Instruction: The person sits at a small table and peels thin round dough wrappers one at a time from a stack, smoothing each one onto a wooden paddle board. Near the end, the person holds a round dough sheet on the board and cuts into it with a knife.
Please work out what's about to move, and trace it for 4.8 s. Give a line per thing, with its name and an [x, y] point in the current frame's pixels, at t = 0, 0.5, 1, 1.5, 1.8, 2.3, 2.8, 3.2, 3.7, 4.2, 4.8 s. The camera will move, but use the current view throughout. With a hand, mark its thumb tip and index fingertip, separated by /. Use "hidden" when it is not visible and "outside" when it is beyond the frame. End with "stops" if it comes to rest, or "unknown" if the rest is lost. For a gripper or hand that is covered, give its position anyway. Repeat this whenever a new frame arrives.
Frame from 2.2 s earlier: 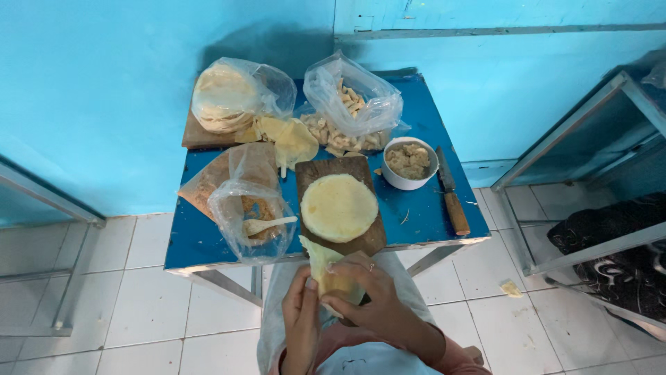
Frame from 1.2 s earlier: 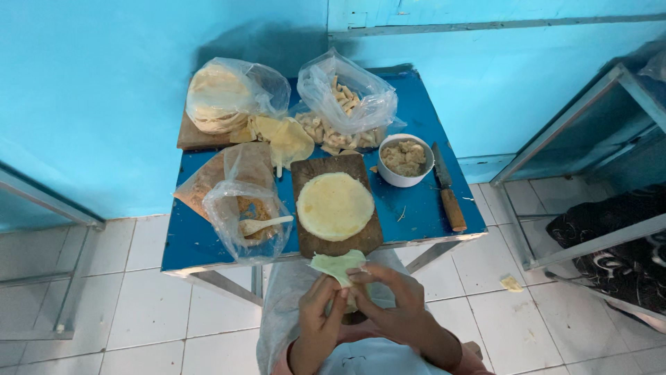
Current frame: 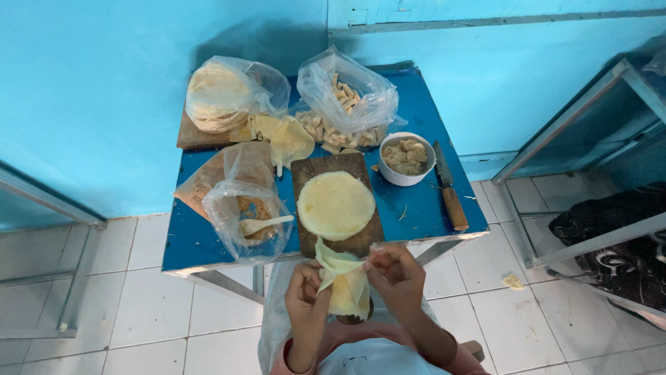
thin bunch of dough wrappers: [344, 281] [349, 289] [352, 294] [352, 291] [339, 283] [287, 295] [258, 306] [264, 304] [271, 302] [326, 309] [333, 275]
single thin dough wrapper: hidden hidden hidden hidden hidden [369, 264] [350, 156] [338, 202] [337, 205] hidden hidden
left hand: [332, 284]/[319, 281] [347, 284]/[337, 277] [348, 284]/[341, 278] [339, 277]/[339, 272] [307, 270]/[311, 273] [246, 295]/[255, 282] [218, 306]/[233, 299] [225, 300]/[239, 294] [237, 294]/[247, 289] [302, 282]/[313, 282] [315, 268]/[312, 250]
right hand: [366, 267]/[375, 249] [348, 283]/[352, 240] [355, 279]/[357, 240] [351, 272]/[361, 232] [363, 260]/[370, 227] [389, 248]/[395, 221] [361, 172]/[357, 146] [351, 225]/[336, 210] [359, 235]/[345, 221] [333, 295]/[319, 241] [362, 258]/[367, 217]

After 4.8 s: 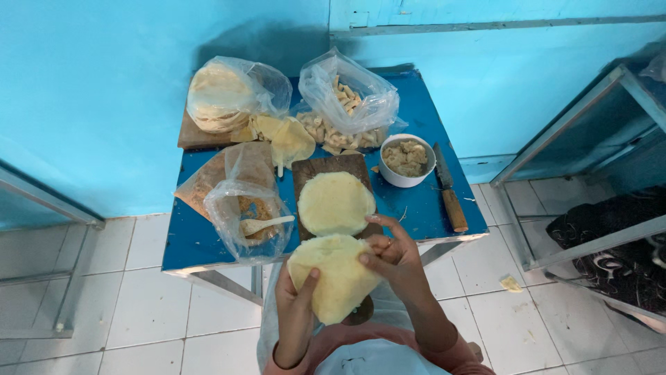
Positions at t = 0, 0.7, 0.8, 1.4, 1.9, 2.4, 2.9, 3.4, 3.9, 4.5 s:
thin bunch of dough wrappers: [333, 276] [358, 271] [370, 270] [397, 268] [397, 261] [376, 279] [342, 264] [353, 257] [361, 256] [381, 245]
left hand: [315, 269]/[312, 251] [321, 271]/[343, 256] [324, 270]/[352, 259] [357, 288]/[348, 258] [355, 274]/[346, 259] [366, 283]/[356, 259] [328, 266]/[329, 261] [316, 261]/[325, 251] [310, 260]/[322, 261] [293, 263]/[308, 261]
right hand: [362, 259]/[367, 218] [380, 243]/[387, 214] [382, 235]/[386, 206] [409, 211]/[416, 199] [418, 214]/[412, 206] [381, 249]/[366, 229] [350, 263]/[362, 215] [371, 246]/[383, 203] [394, 237]/[405, 193] [418, 231]/[431, 188]

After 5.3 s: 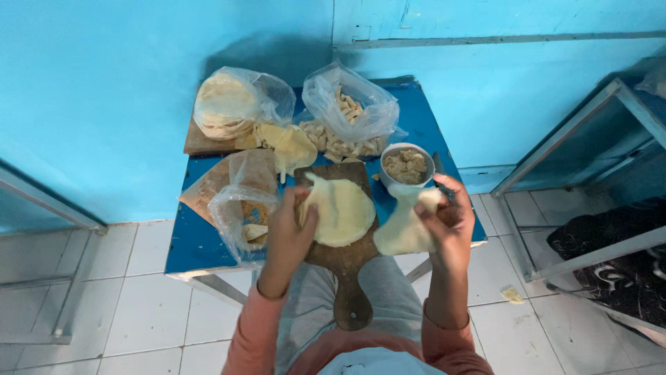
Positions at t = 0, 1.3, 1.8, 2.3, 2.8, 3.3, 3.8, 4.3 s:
thin bunch of dough wrappers: [408, 222] [340, 255] [353, 279] [356, 284] [354, 283] [345, 283] [328, 267] [270, 287]
torn dough wrapper: [317, 198] [310, 160] stops
left hand: [314, 205]/[307, 192] [354, 277]/[343, 260] [363, 284]/[357, 268] [339, 273]/[341, 270] [334, 270]/[329, 275] [348, 275]/[341, 271] [282, 259]/[295, 258] [221, 294]/[236, 283]
right hand: [418, 207]/[438, 177] [352, 267]/[371, 232] [362, 274]/[370, 233] [368, 271]/[371, 231] [379, 277]/[371, 235] [349, 279]/[354, 238] [379, 255]/[383, 223] [406, 248]/[416, 220]

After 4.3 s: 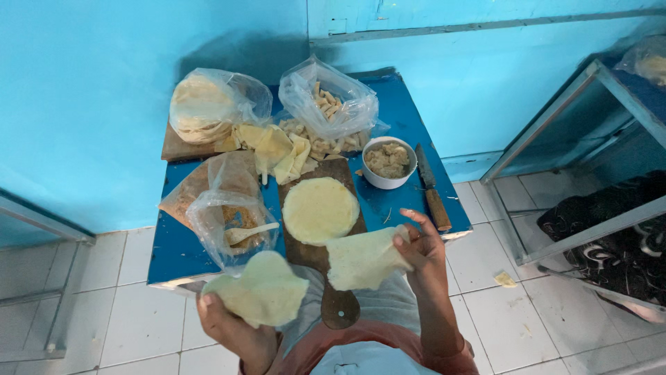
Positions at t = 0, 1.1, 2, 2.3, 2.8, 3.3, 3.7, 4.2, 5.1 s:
thin bunch of dough wrappers: [260, 290] [245, 299] [265, 286] [276, 277] [322, 240] [326, 211] [326, 208] hidden hidden
single thin dough wrapper: [366, 258] [319, 210] [318, 208] [318, 208] [318, 208] hidden hidden hidden hidden
torn dough wrapper: [293, 159] [293, 159] [293, 159] [293, 159] [293, 159] [293, 159] [293, 159] [290, 167] [326, 190]
left hand: [210, 301]/[225, 288] [207, 302]/[223, 294] [247, 283]/[259, 276] [274, 276]/[273, 264] [320, 243]/[314, 234] [307, 205]/[297, 192] [302, 201]/[293, 185] [334, 237]/[321, 218] [332, 215]/[313, 193]
right hand: [394, 241]/[403, 214] [341, 231]/[322, 216] [351, 199]/[353, 173] [349, 204]/[349, 172] [347, 238]/[342, 197] [335, 189]/[331, 159] [333, 185]/[329, 156] [299, 170]/[283, 143] [337, 156]/[335, 126]

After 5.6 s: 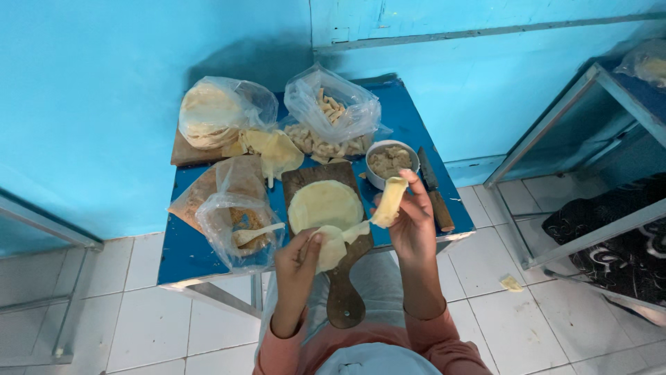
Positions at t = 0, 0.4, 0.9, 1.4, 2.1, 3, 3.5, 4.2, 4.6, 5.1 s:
torn dough wrapper: [388, 203] [380, 236] [371, 216] [358, 189] [353, 221] [353, 238] [340, 222] [331, 209] [327, 199] [300, 154]
torn dough wrapper piece: [330, 247] [321, 250] [332, 231] [328, 211] hidden hidden hidden hidden hidden hidden
left hand: [319, 237]/[324, 233] [319, 226]/[324, 223] [319, 208]/[315, 209] [311, 193]/[307, 178] [352, 225]/[342, 203] [345, 238]/[340, 221] [315, 213]/[314, 210] [326, 204]/[324, 180] [320, 193]/[322, 168] [292, 139]/[296, 119]
right hand: [401, 197]/[402, 172] [382, 230]/[374, 197] [352, 226]/[350, 187] [338, 198]/[337, 170] [361, 228]/[371, 185] [359, 221]/[368, 192] [370, 205]/[373, 179] [356, 202]/[366, 177] [329, 232]/[345, 200] [380, 213]/[392, 192]

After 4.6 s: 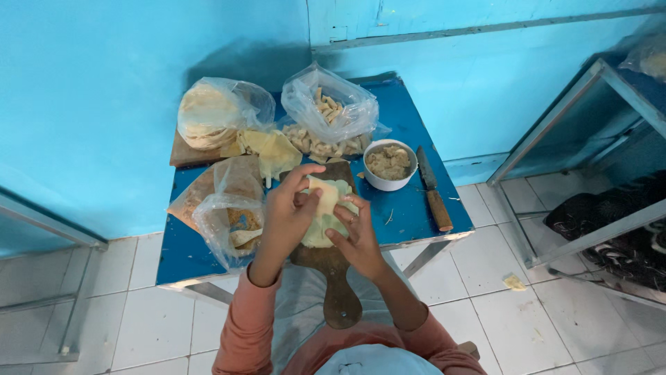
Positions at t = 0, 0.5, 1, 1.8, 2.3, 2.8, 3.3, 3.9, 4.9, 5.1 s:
wooden-handled knife: [431, 191] [431, 191] [431, 191] [443, 195] [410, 206] [391, 188] [374, 163] [331, 160] [341, 220] [342, 221]
stack of round dough wrappers: [323, 224] [323, 224] [323, 224] [323, 224] [323, 224] [327, 221] [336, 235] [333, 225] stops
torn dough wrapper: [325, 199] [298, 153] [283, 159] [275, 151] stops
left hand: [318, 193]/[320, 168] [291, 139]/[294, 119] [274, 141]/[285, 135] [318, 219]/[301, 195] [319, 210]/[305, 201] [325, 210]/[312, 199] [321, 219]/[312, 217] [311, 211]/[300, 201] [320, 229]/[307, 204] [321, 230]/[308, 207]
right hand: [328, 232]/[343, 199] [379, 213]/[391, 192] [387, 216]/[394, 197] [448, 224]/[460, 194] [417, 242]/[426, 210] [376, 229]/[385, 221] [356, 225]/[365, 208] [342, 196]/[358, 183] [362, 252]/[351, 225] [361, 253]/[351, 226]

